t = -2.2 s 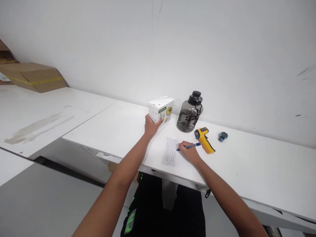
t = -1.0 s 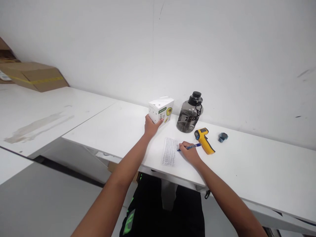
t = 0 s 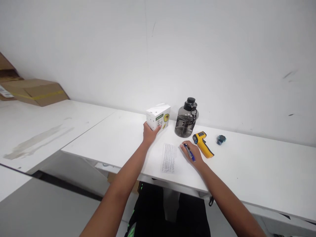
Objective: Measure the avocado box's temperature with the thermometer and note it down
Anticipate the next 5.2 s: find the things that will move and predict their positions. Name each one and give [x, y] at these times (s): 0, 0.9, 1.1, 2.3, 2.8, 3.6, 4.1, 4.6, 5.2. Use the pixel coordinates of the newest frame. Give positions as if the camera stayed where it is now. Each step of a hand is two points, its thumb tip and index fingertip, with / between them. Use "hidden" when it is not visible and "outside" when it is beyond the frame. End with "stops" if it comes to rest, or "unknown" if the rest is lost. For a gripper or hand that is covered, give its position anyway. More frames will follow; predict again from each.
blue pen: [189, 152] [175, 149] stops
right hand: [182, 146]/[181, 145] [183, 148]/[180, 145] [182, 148]/[180, 145] [182, 148]/[180, 144] [182, 148]/[180, 144] [182, 148]/[180, 144] [182, 148]/[180, 145] [198, 141]/[199, 138] [197, 144]/[204, 142]

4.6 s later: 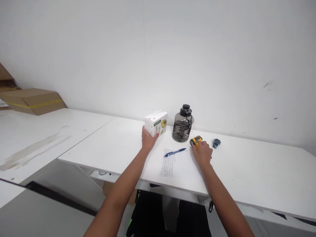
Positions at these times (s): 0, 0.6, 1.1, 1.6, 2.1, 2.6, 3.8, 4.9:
white avocado box: [155, 123] [153, 122] [155, 124] [176, 134] [164, 128] [169, 129] [170, 131] [171, 131]
yellow infrared thermometer: [198, 143] [198, 144] [203, 137] [184, 149] [182, 148] stops
right hand: [194, 145]/[196, 142] [194, 149]/[200, 146] [196, 139]/[201, 138] [183, 154]/[185, 145] stops

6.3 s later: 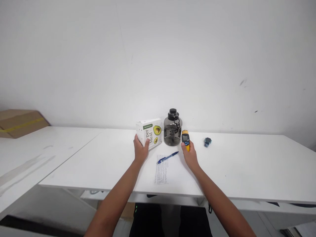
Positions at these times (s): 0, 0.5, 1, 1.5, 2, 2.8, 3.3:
yellow infrared thermometer: [186, 140] [185, 140] [185, 141] [187, 142] [187, 142] [188, 147] [188, 147]
right hand: [183, 143]/[185, 140] [184, 143]/[184, 140] [183, 144]/[186, 139] [186, 147]/[189, 142] [183, 149]/[181, 147] [169, 156]/[167, 162] [166, 162]/[165, 159]

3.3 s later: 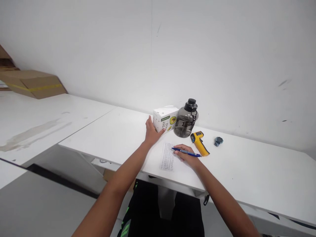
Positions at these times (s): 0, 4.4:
right hand: [175, 152]/[173, 149] [180, 147]/[177, 144]

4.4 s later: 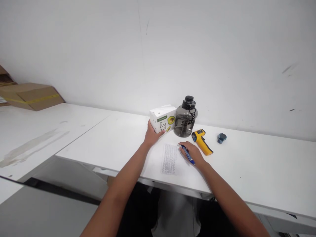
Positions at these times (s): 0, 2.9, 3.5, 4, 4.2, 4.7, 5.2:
white avocado box: [163, 120] hidden [152, 115] [155, 116] [160, 118] stops
yellow infrared thermometer: [201, 141] [214, 131] [181, 139] [178, 143] stops
blue pen: [188, 155] [168, 147] stops
right hand: [181, 148]/[178, 144] [204, 133]/[207, 133] [177, 148]/[177, 145] [171, 153]/[173, 142] stops

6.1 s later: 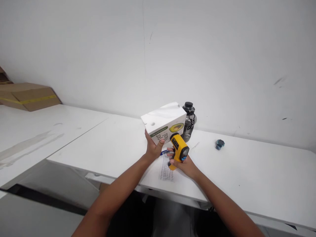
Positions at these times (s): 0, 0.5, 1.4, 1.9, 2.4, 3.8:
white avocado box: [164, 124] [165, 124] [172, 122] [166, 122] stops
left hand: [163, 140]/[149, 124] [163, 140]/[148, 124] [167, 142]/[147, 127] [169, 140]/[146, 126] stops

